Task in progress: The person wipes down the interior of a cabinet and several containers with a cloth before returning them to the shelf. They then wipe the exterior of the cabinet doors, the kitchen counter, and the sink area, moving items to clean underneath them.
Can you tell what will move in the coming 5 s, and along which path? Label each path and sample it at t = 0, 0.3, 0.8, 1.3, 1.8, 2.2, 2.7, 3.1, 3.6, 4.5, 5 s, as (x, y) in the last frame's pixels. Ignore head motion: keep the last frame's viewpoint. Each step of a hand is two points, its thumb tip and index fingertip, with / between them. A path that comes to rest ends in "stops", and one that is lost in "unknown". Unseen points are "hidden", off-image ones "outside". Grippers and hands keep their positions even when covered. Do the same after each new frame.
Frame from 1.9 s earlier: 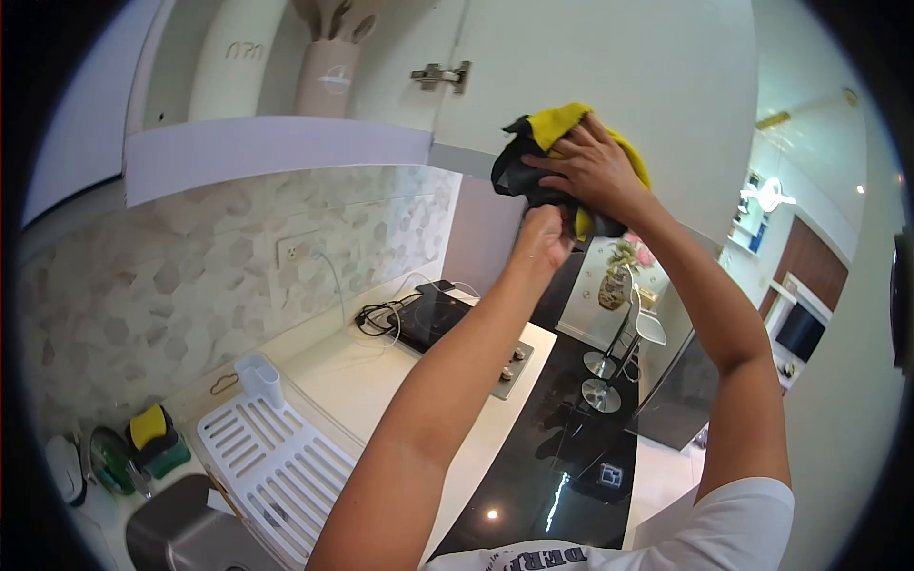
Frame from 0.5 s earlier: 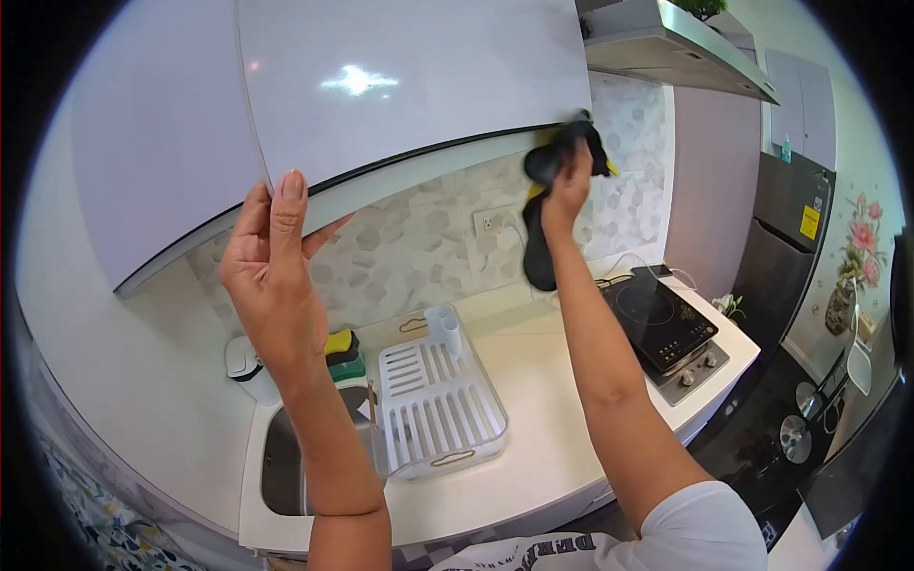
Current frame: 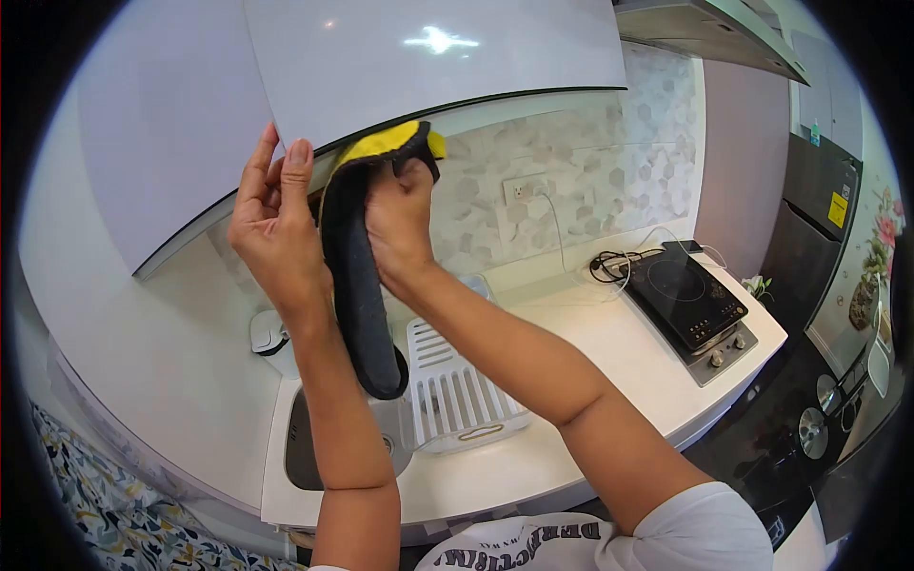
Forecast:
yellow and dark gray cloth: (360, 221) (482, 165) (552, 153) (475, 212) (274, 200) (153, 343) (247, 444) (162, 310) (195, 274) (251, 415) (211, 441)
left hand: (304, 145)/(274, 130) (300, 145)/(285, 132) (307, 139)/(295, 134) (309, 144)/(302, 146) (204, 358)/(195, 344) (225, 474)/(216, 461) (258, 506)/(251, 496) (275, 471)/(270, 462) (279, 469)/(275, 461) (275, 499)/(273, 489) (275, 525)/(275, 514)
right hand: (379, 156)/(383, 153) (502, 113)/(495, 106) (563, 109)/(556, 109) (468, 177)/(457, 163) (279, 209)/(263, 202) (125, 302)/(134, 291) (236, 416)/(241, 423) (154, 290)/(163, 292) (187, 257)/(200, 253) (242, 395)/(249, 397) (213, 436)/(210, 423)

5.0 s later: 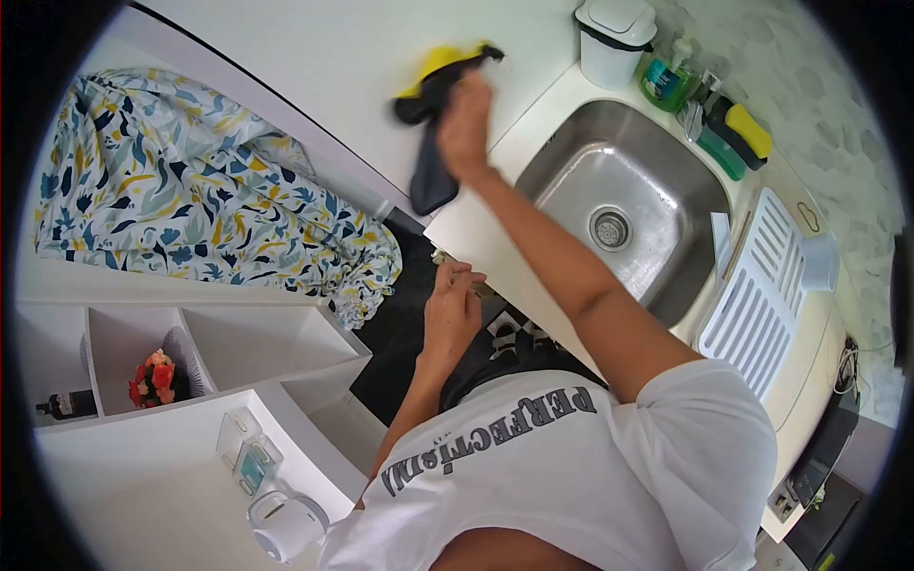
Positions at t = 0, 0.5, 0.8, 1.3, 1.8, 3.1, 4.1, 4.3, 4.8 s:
yellow and dark gray cloth: (436, 107) (477, 206) (524, 256) (525, 257) (610, 159) (676, 145) (635, 131) (638, 130) (685, 162)
green soap pump bottle: (667, 79) (667, 79) (667, 79) (667, 79) (667, 79) (667, 79) (685, 55) (685, 62) (672, 66)
left hand: (467, 296)/(479, 280) (467, 294)/(475, 281) (503, 229)/(509, 213) (640, 76)/(575, 26) (633, 59)/(573, 11) (643, 67)/(582, 30) (687, 73)/(666, 23) (688, 74)/(664, 29) (698, 101)/(652, 51)
right hand: (447, 101)/(453, 78) (457, 242)/(471, 201) (497, 308)/(503, 271) (527, 269)/(542, 246) (615, 155)/(620, 156) (675, 151)/(684, 141) (644, 99)/(654, 89) (647, 103)/(655, 93) (695, 166)/(704, 156)

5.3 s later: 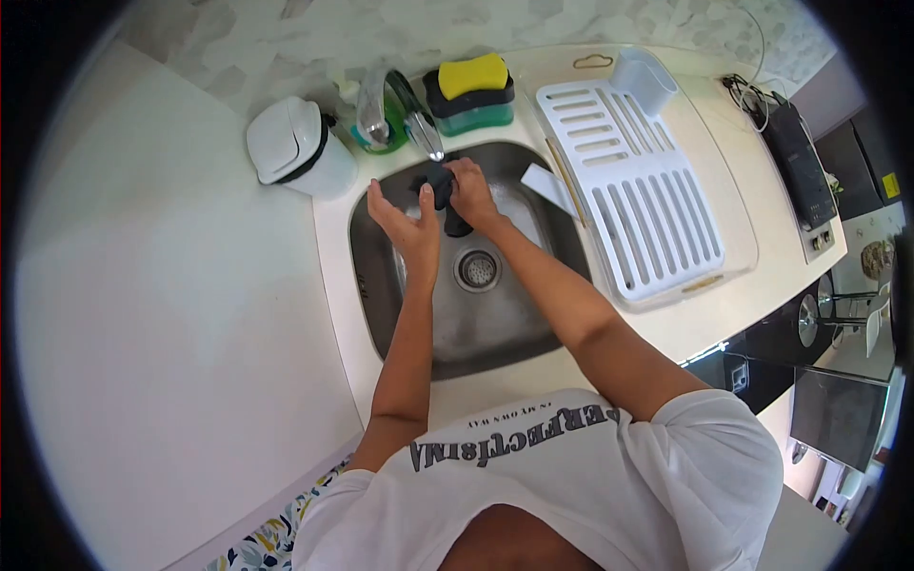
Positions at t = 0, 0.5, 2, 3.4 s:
yellow and dark gray cloth: (446, 196) (541, 382) (731, 305) (704, 339)
left hand: (427, 190)/(371, 184) (399, 303)/(355, 288) (670, 394)/(664, 382) (682, 436)/(676, 427)
right hand: (460, 179)/(451, 160) (535, 416)/(520, 395) (728, 317)/(726, 305) (712, 344)/(713, 330)

